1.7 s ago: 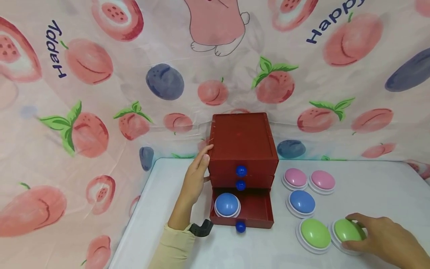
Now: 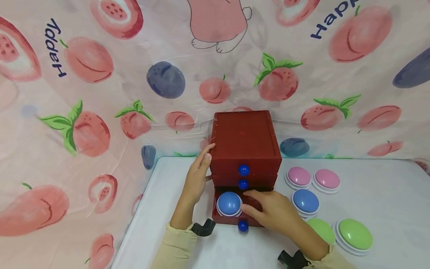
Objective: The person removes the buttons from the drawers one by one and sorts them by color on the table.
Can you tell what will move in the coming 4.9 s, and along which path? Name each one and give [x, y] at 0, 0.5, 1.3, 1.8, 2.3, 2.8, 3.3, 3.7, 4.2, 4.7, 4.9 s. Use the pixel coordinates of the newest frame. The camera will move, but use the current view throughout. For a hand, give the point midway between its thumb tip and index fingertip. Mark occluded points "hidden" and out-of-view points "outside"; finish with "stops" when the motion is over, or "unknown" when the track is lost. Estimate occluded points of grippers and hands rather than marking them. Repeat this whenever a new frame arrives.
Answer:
blue push button: [229, 204] [229, 204] [228, 204] [230, 204] [234, 203] [242, 203] [246, 203] [253, 202] [265, 200] [291, 193] [307, 192]
right hand: [243, 202] [228, 201] [226, 202] [227, 202] [232, 203] [238, 200] [243, 200] [249, 199] [261, 197] [286, 191] [302, 188]

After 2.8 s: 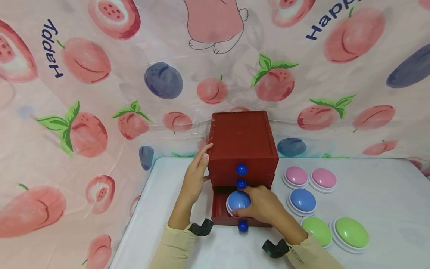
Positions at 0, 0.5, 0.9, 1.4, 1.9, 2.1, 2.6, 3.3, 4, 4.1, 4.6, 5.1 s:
blue push button: [239, 203] [244, 202] [250, 201] [262, 199] [288, 192] [303, 190] [329, 192] [336, 200] stops
right hand: [235, 200] [241, 199] [246, 198] [258, 197] [283, 190] [298, 187] [325, 189] [335, 194] stops

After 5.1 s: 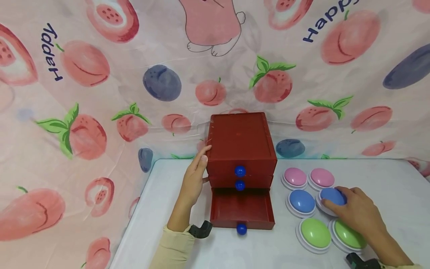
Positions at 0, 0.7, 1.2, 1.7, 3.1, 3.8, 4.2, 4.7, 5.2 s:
red drawer with blue knob: [243, 214] [243, 214] [243, 214] [243, 214] [243, 214] [241, 211] [240, 204] [240, 201] [240, 200]
right hand: [332, 195] [329, 196] [329, 196] [322, 192] [260, 222] [260, 214] [259, 205] [257, 200] [241, 210]

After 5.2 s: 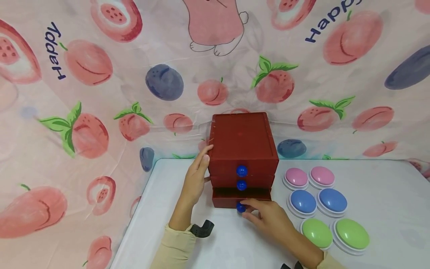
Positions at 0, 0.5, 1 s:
right hand: [242, 210] [240, 208] [241, 201]

